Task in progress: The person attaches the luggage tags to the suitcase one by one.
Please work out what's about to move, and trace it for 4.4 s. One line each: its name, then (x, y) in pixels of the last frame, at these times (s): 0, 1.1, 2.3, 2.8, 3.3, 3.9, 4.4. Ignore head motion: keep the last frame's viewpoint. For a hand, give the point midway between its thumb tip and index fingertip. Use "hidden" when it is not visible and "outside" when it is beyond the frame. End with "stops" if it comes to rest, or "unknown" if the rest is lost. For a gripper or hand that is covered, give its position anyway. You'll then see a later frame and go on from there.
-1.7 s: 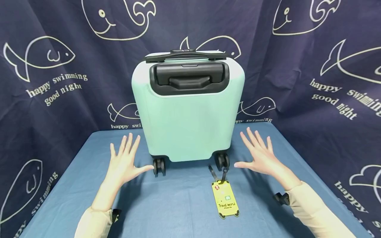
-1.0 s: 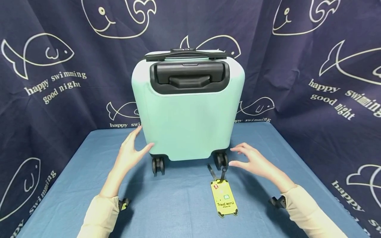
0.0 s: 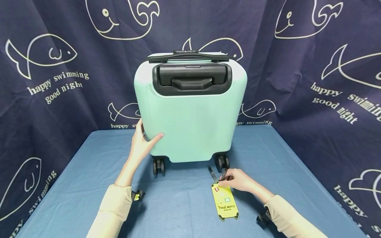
yellow luggage tag: (225, 201) (225, 202) (230, 199) (231, 194) (231, 191) (234, 181) (236, 174)
right hand: (224, 184) (226, 184) (227, 182) (232, 179) (232, 176) (238, 167) (240, 159)

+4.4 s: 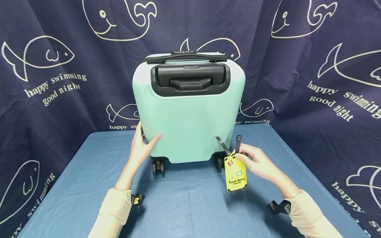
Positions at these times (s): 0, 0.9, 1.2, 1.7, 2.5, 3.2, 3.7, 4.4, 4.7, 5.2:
yellow luggage tag: (236, 173) (241, 152) (242, 148) (240, 138) (244, 117) (236, 99) (227, 90) (218, 80) (215, 77) (211, 76)
right hand: (239, 158) (248, 136) (248, 130) (247, 119) (251, 95) (241, 76) (227, 66) (215, 58) (211, 55) (211, 57)

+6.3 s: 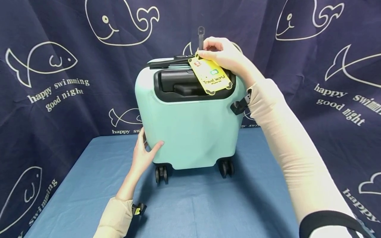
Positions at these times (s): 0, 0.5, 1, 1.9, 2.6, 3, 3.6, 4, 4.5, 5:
left hand: (156, 133) (147, 130) (140, 118) (128, 91) (132, 67) (141, 52) (163, 39) (177, 38) (188, 40) (191, 48)

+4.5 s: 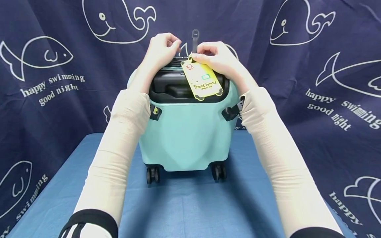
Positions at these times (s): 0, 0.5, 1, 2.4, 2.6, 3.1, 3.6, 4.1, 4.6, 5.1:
left hand: (183, 40) (186, 49) (185, 49) (185, 43) (186, 42) (188, 44) (191, 52) (187, 52) (185, 49) (187, 52)
right hand: (199, 58) (199, 58) (198, 59) (198, 57) (198, 57) (198, 57) (198, 56) (198, 53) (200, 49) (201, 48)

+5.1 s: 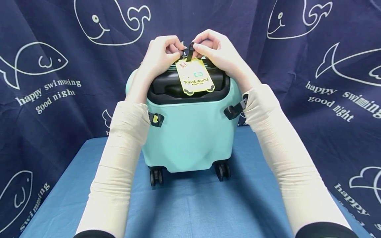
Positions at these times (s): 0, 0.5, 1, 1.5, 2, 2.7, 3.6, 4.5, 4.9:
left hand: (183, 50) (185, 51) (186, 51) (187, 51) (186, 51) (185, 48) (192, 48) stops

